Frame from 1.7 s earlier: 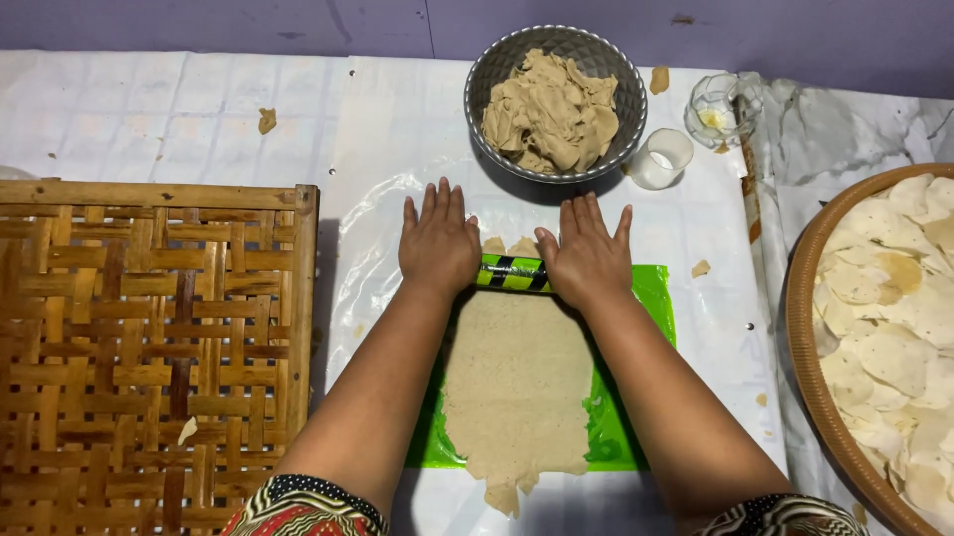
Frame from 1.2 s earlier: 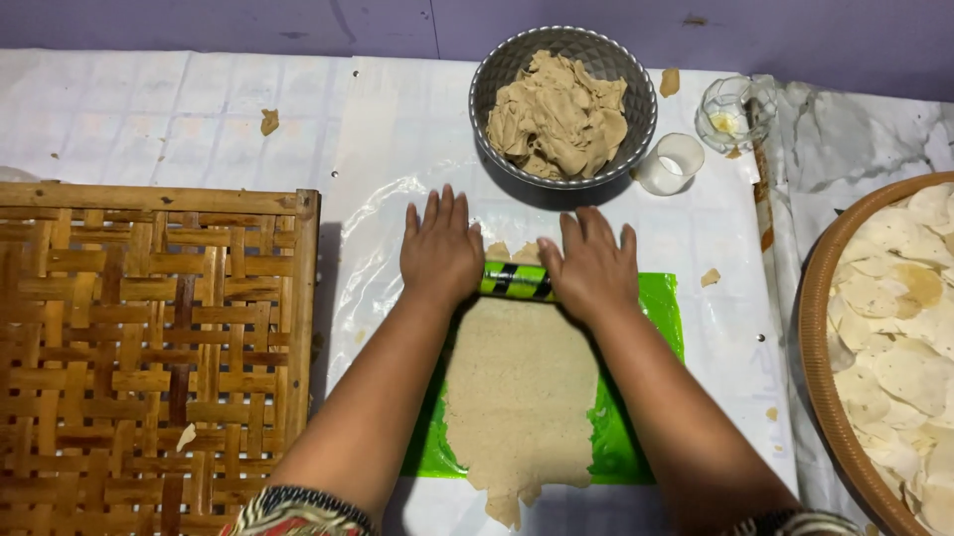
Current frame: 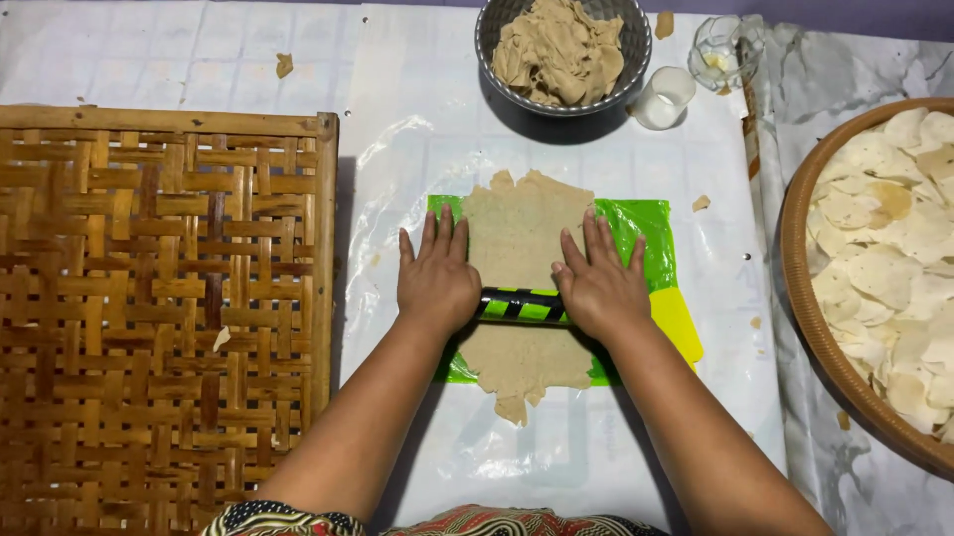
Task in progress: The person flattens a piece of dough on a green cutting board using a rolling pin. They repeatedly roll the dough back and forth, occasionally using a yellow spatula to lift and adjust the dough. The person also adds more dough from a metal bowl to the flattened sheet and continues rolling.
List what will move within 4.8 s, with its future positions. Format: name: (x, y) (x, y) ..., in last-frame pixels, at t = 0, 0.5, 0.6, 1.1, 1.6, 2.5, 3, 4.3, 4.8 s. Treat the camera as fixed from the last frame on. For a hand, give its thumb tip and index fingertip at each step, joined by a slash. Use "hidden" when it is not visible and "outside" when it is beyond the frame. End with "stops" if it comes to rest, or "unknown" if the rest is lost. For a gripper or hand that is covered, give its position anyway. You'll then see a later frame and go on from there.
green and black striped rolling pin: (523, 307) (531, 313) (530, 305) (520, 361) (527, 318) (525, 331) (518, 247) (523, 216) (521, 212)
left hand: (465, 265)/(462, 224) (472, 245)/(452, 201) (473, 237)/(453, 203) (466, 336)/(459, 296) (474, 333)/(474, 289) (462, 344)/(471, 306) (479, 213)/(466, 185) (486, 188)/(467, 161) (489, 171)/(464, 147)
right hand: (555, 261)/(565, 237) (582, 238)/(601, 208) (575, 236)/(595, 214) (565, 328)/(575, 292) (576, 339)/(573, 296) (584, 357)/(582, 313) (558, 220)/(584, 200) (559, 196)/(587, 170) (558, 179)/(581, 160)

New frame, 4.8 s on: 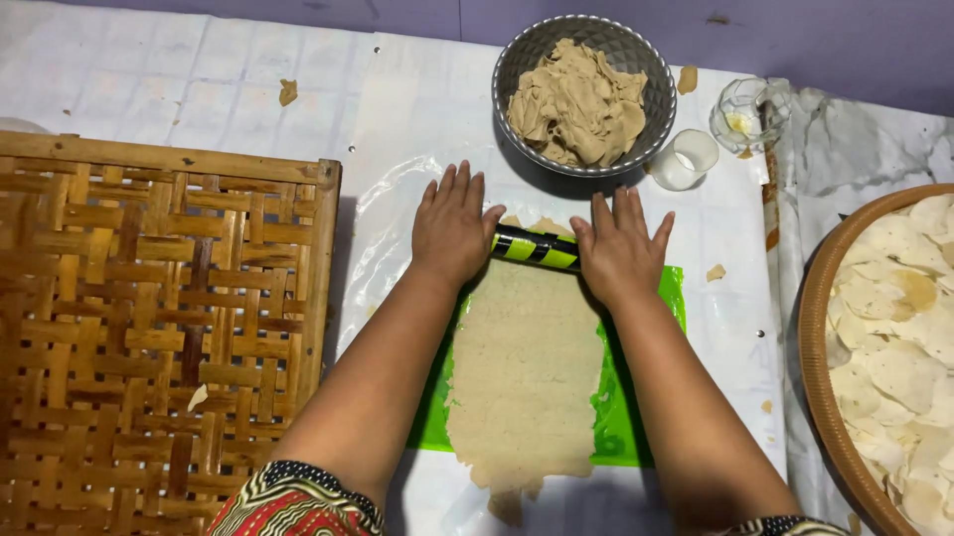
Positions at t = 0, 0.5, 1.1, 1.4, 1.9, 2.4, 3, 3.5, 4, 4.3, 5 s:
green and black striped rolling pin: (535, 249) (531, 325) (538, 355) (533, 403) (534, 403) (565, 356) (732, 314) stops
yellow plastic spatula: (701, 414) (701, 414) (701, 414) (701, 414) (701, 414) (701, 414) (688, 394) (617, 425) (549, 431) (644, 457) (605, 255)
left hand: (505, 205)/(479, 177) (465, 322)/(474, 291) (498, 311)/(495, 271) (489, 394)/(490, 347) (500, 344)/(490, 305) (491, 407)/(477, 353) (517, 479)/(519, 448) (524, 483)/(530, 453) (524, 481)/(527, 453) (520, 478)/(526, 451) (529, 489)/(526, 446)
right hand: (575, 217)/(599, 198) (588, 352)/(585, 303) (574, 315)/(591, 286) (563, 407)/(602, 358) (581, 354)/(593, 313) (604, 407)/(623, 363) (672, 376)/(712, 376) (591, 408)/(594, 392) (517, 407)/(516, 406) (614, 425)/(599, 428) (582, 244)/(577, 244)

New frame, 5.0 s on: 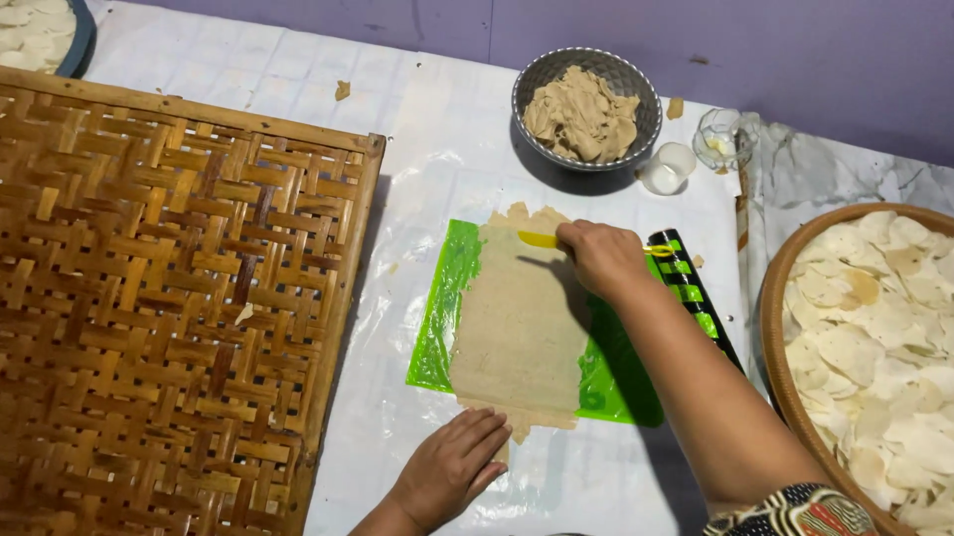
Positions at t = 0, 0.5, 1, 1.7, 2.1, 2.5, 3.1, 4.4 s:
yellow plastic spatula: (589, 246) (555, 212) (671, 252) hidden hidden hidden (669, 322) (669, 322)
trimmed strip of dough: hidden hidden (542, 225) (536, 223) (525, 218) (530, 215) (474, 297) (460, 293)
trimmed strip of dough: (520, 420) (520, 420) (520, 420) (524, 423) (525, 425) (523, 429) (471, 394) (466, 297)
left hand: (508, 465)/(508, 425) (508, 464)/(507, 428) (509, 460)/(508, 428) (496, 443)/(502, 414) (499, 445)/(504, 424) (498, 441)/(502, 420) (456, 404)/(459, 381) (395, 308)/(371, 264)
right hand: (572, 246)/(568, 248) (525, 233)/(533, 226) (645, 249)/(654, 247) (577, 233)/(597, 231) (541, 210)/(577, 198) (538, 199)/(550, 197) (491, 315)/(491, 313) (701, 344)/(733, 316)

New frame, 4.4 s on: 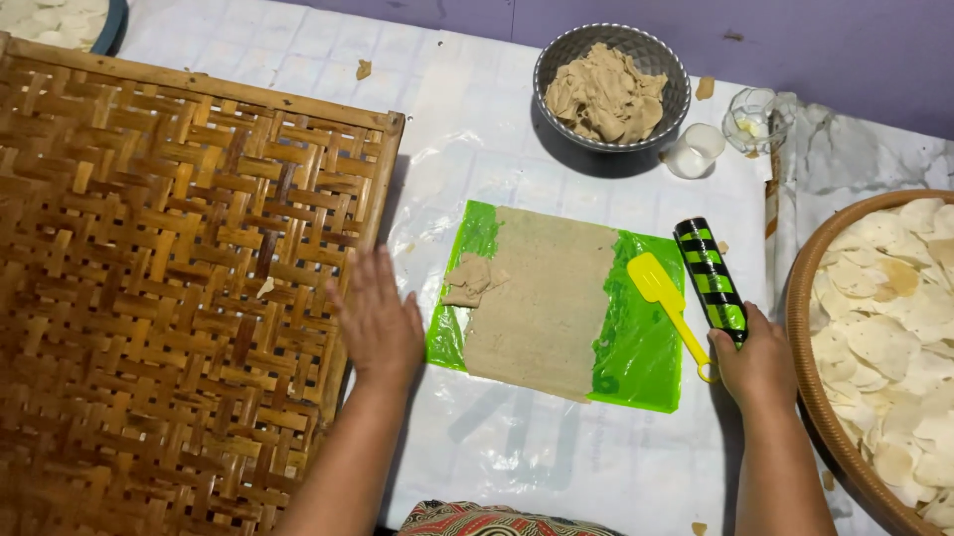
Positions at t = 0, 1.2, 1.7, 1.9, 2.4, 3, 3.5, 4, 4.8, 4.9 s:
green and black striped rolling pin: (721, 302) (523, 299) (521, 296) (523, 301) (518, 330) (517, 320) (509, 339) (516, 320) (518, 271) (518, 272)
left hand: (403, 293)/(380, 249) (469, 259)/(472, 234) (465, 263)/(460, 234) (463, 272)/(456, 242) (458, 294)/(454, 261) (462, 282)/(445, 244) (458, 310)/(451, 276) (460, 321)/(457, 284) (462, 263)/(454, 230) (462, 256)/(456, 228)
right hand: (713, 335)/(749, 308) (508, 289)/(522, 261) (507, 287)/(538, 251) (518, 279)/(534, 262) (528, 319)/(549, 281) (529, 295)/(549, 263) (527, 330)/(541, 287) (534, 343)/(549, 305) (521, 298)/(549, 258) (523, 286)/(553, 252)

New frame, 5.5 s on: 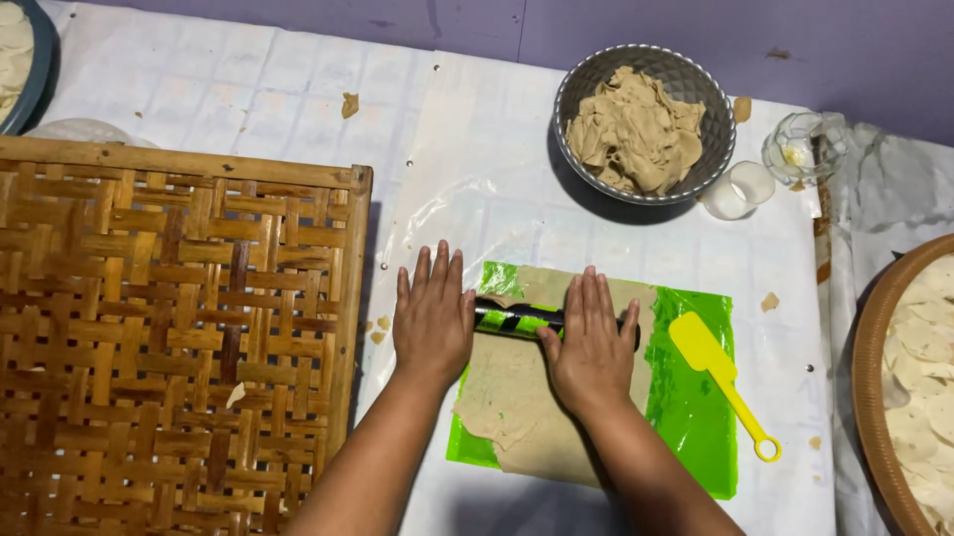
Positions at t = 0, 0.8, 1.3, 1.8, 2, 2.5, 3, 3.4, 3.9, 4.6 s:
green and black striped rolling pin: (535, 322) (543, 315) (540, 266) (534, 389) (538, 391) (521, 447) (528, 429) (530, 408) (526, 383) (523, 359)
left hand: (473, 292)/(458, 256) (480, 299)/(469, 260) (489, 195)/(473, 168) (485, 305)/(455, 260) (477, 325)/(463, 277) (466, 450)/(452, 399) (476, 425)/(462, 374) (482, 397)/(470, 348) (487, 349)/(467, 303) (483, 336)/(475, 297)
right hand: (538, 326)/(575, 281) (541, 333)/(561, 286) (543, 284)/(559, 247) (538, 398)/(550, 359) (563, 341)/(578, 310) (549, 469)/(568, 418) (557, 451)/(579, 395) (550, 408)/(576, 354) (547, 360)/(570, 308) (543, 347)/(578, 305)

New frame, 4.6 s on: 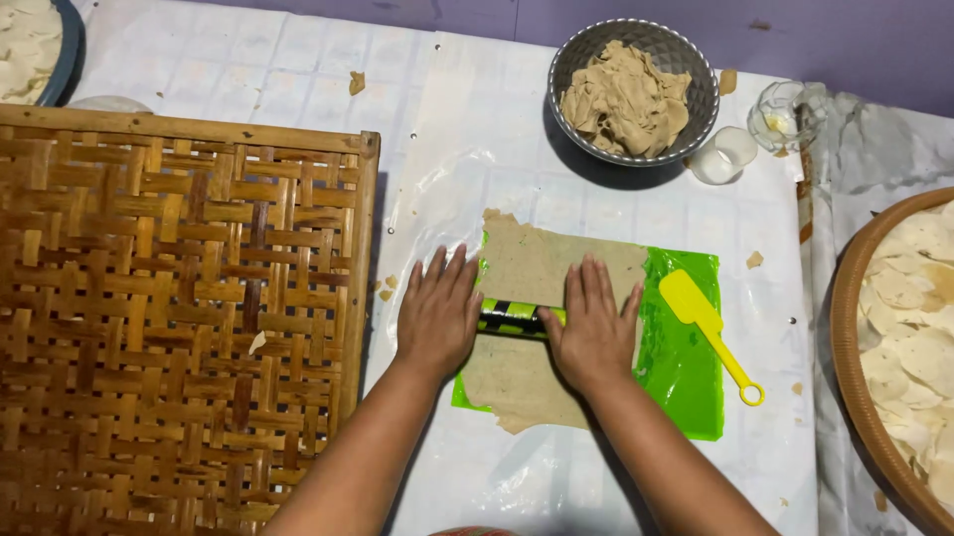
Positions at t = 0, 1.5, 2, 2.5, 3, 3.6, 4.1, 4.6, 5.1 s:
green and black striped rolling pin: (520, 319) (522, 251) (523, 256) (525, 338) (518, 385) (528, 390) (510, 317) (494, 274) (498, 284)
yellow plastic spatula: (710, 331) (710, 331) (710, 331) (710, 331) (710, 331) (710, 331) (712, 309) (723, 316) (734, 323)
left hand: (482, 294)/(475, 260) (481, 204)/(466, 187) (479, 202)/(459, 183) (465, 273)/(450, 226) (471, 364)/(460, 318) (496, 397)/(478, 350) (497, 363)/(461, 331) (500, 312)/(463, 293) (497, 328)/(453, 298)
right hand: (540, 308)/(572, 269) (544, 226)/(572, 209) (546, 221)/(569, 201) (554, 364)/(564, 325) (552, 385)/(572, 331) (558, 415)/(578, 365) (702, 323)/(708, 298) (705, 251)/(705, 237) (594, 109)/(621, 51)

